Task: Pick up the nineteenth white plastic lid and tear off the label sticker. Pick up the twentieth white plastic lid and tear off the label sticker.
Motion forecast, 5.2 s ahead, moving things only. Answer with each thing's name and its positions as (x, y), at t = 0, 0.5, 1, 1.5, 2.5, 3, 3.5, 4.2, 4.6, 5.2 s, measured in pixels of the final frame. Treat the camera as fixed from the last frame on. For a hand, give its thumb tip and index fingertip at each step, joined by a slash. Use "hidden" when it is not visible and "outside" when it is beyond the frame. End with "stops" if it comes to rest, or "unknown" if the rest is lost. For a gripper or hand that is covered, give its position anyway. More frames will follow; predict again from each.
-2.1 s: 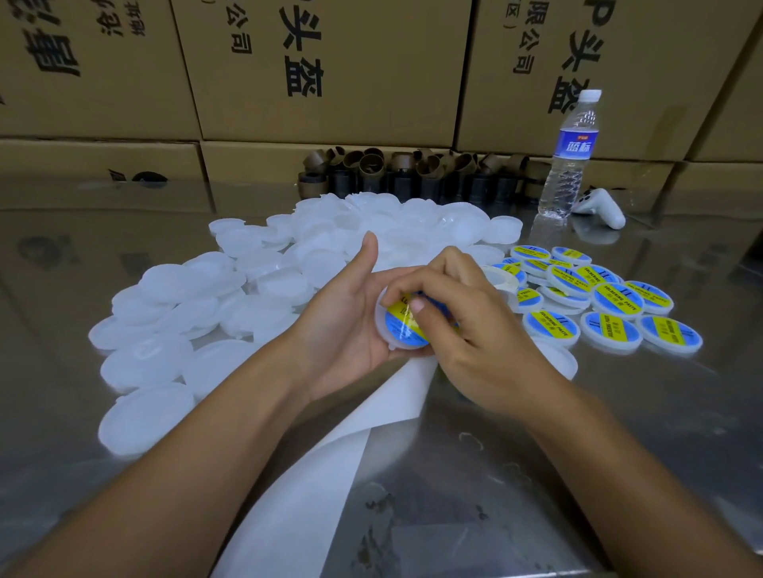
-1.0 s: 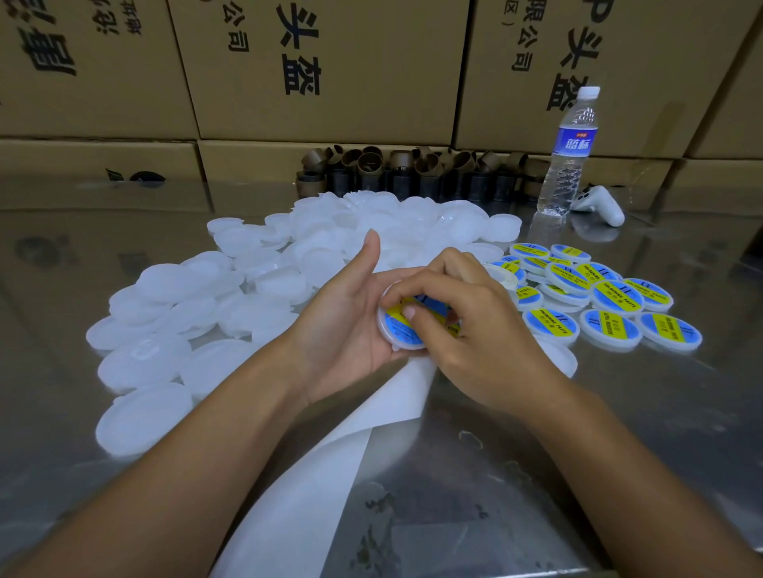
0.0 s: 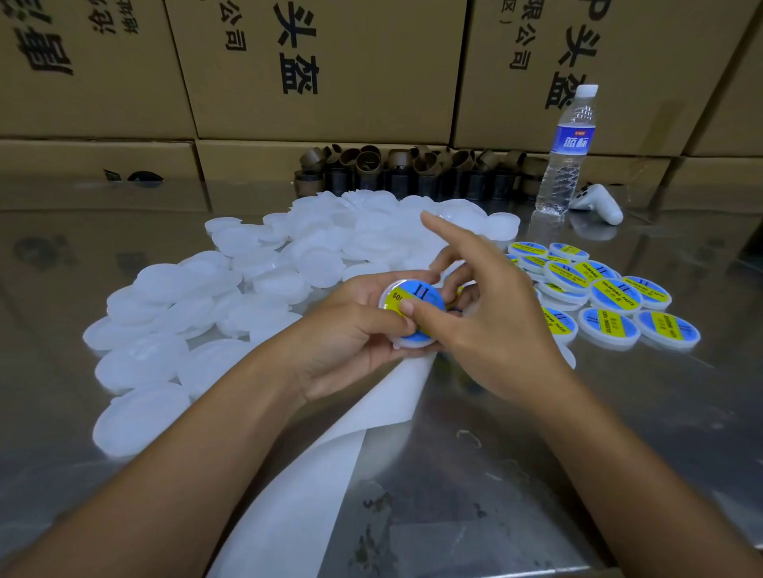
white plastic lid with blue and yellow label: (412, 312) (405, 308) (395, 287) (396, 284) (410, 266) (406, 266) (506, 202) (561, 284) (539, 269) (539, 269)
left hand: (424, 335)/(451, 288) (414, 280)/(441, 273) (399, 256)/(421, 245) (400, 258)/(419, 240) (399, 254)/(410, 268) (392, 249)/(399, 272) (375, 245)/(394, 253) (370, 260)/(387, 256) stops
right hand: (406, 301)/(418, 211) (422, 274)/(417, 245) (411, 271)/(425, 248) (401, 288)/(423, 235) (416, 278)/(411, 228) (418, 269)/(423, 239) (511, 222)/(518, 202) (576, 273)/(578, 271) (575, 279)/(574, 269) (503, 377)/(510, 349)

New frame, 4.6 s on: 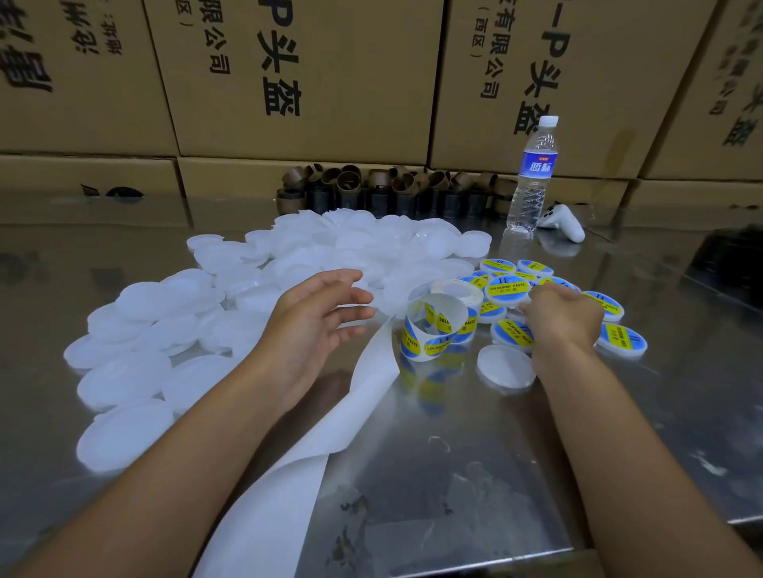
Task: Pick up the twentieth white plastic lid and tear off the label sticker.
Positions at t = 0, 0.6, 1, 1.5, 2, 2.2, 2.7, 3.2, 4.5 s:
white plastic lid: (505, 367) (504, 365) (437, 318) (449, 278) (392, 284) (380, 291) (370, 296) (342, 290) (328, 293)
left hand: (347, 278)/(364, 275) (344, 279)/(361, 274) (348, 282)/(363, 274) (349, 273)/(370, 273) (370, 276)/(388, 285) (360, 272)/(380, 269) (363, 265)/(394, 266) (340, 264)/(359, 259) (331, 267)/(346, 255)
right hand: (538, 294)/(537, 285) (472, 386)/(478, 360) (475, 345)/(482, 357) (469, 237)/(450, 255) (411, 242)/(406, 259) (425, 243)/(418, 248) (379, 272)/(386, 260) (459, 261)/(459, 251) (407, 355)/(413, 314)

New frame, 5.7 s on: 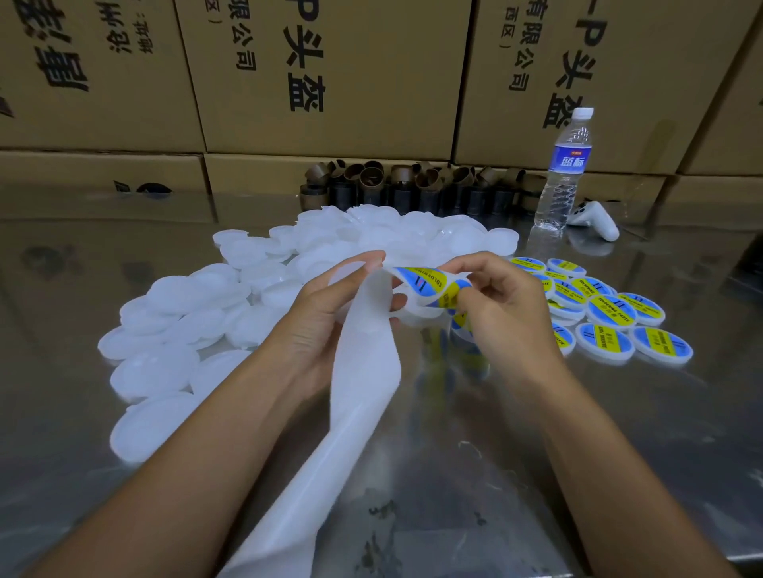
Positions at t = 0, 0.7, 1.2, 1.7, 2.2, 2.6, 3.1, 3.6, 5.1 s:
white plastic lid: (352, 284) (357, 304) (356, 304) (359, 310) (361, 319) (359, 318) (350, 288) (367, 287) (382, 304)
label roll with trailing white backing strip: (423, 296) (423, 326) (419, 334) (420, 337) (418, 342) (413, 331) (403, 371) stops
round blue and yellow sticker: (420, 281) (413, 320) (412, 316) (409, 322) (407, 342) (426, 327) (470, 219) (433, 248) (389, 308)
left hand: (382, 268)/(391, 260) (401, 307)/(391, 278) (392, 289)/(386, 282) (394, 293)/(401, 294) (400, 309)/(403, 301) (401, 313)/(396, 303) (346, 243)/(366, 257) (345, 265)/(384, 257) (370, 262)/(417, 287)
right hand: (456, 297)/(433, 276) (456, 252)/(441, 242) (400, 301)/(401, 277) (397, 307)/(401, 288) (395, 325)/(403, 321) (457, 253)/(445, 315) (468, 251)/(487, 210) (445, 243)/(424, 223) (394, 286)/(357, 297)

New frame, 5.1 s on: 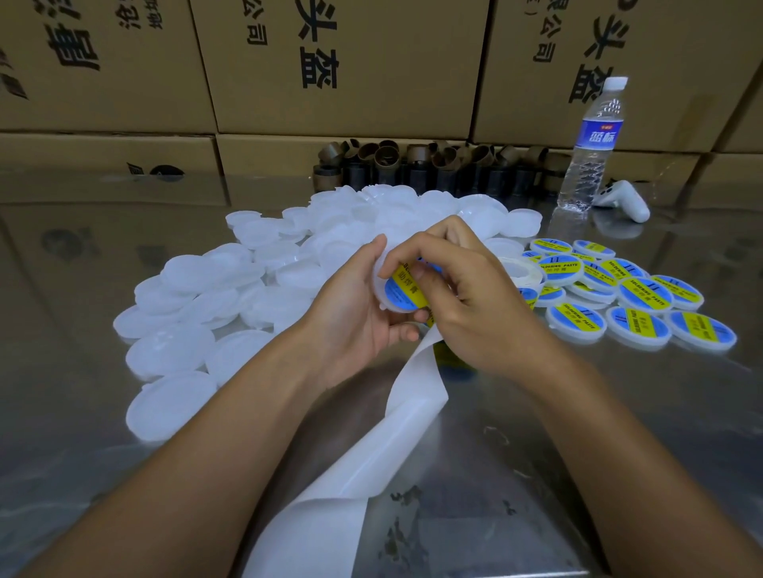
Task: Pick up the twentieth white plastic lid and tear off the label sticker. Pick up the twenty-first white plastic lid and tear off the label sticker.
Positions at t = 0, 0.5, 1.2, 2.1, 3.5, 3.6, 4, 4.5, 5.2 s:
white plastic lid: (403, 282) (404, 283) (408, 283) (416, 285) (405, 283) (399, 277) (400, 268) (413, 263) (424, 244)
round blue and yellow sticker: (411, 286) (410, 287) (411, 286) (417, 285) (403, 283) (397, 278) (398, 268) (411, 264) (422, 244)
left hand: (390, 239)/(440, 265) (392, 237)/(444, 266) (392, 237)/(445, 265) (415, 219)/(460, 279) (434, 278)/(446, 282) (422, 251)/(447, 264) (402, 217)/(443, 252) (406, 235)/(428, 251) (415, 250)/(419, 240)
right hand: (416, 263)/(378, 274) (417, 263)/(377, 273) (413, 270)/(378, 274) (411, 269)/(378, 257) (429, 247)/(423, 229) (447, 236)/(433, 222) (412, 245)/(418, 250) (421, 247)/(409, 260) (417, 253)/(418, 239)

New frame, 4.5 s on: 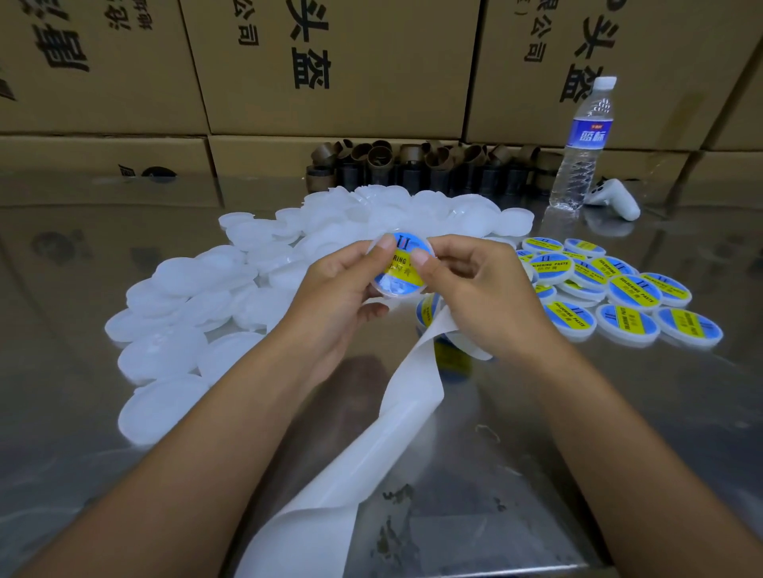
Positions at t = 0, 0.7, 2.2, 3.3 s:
white plastic lid: (402, 265) (413, 245) (661, 286) (619, 304)
round blue and yellow sticker: (402, 265) (413, 245) hidden hidden
left hand: (396, 235)/(419, 251) (405, 251)/(410, 241) (418, 284)/(429, 280) (429, 306)/(422, 290)
right hand: (411, 248)/(400, 261) (408, 253)/(409, 239) (609, 264)/(620, 270) (426, 278)/(454, 297)

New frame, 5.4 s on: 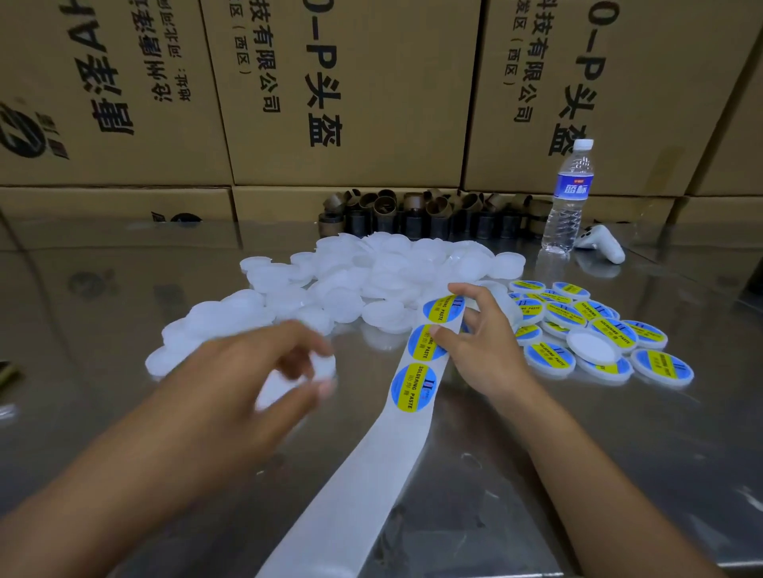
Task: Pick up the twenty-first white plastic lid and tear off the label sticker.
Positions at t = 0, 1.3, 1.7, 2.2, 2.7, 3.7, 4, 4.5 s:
white plastic lid: hidden (376, 314) (401, 318) (421, 304) (403, 315) (363, 317) (355, 320) (371, 343)
label roll with trailing white backing strip: hidden (411, 356) (405, 377) (405, 377) (405, 377) (412, 373) (399, 366) (422, 332)

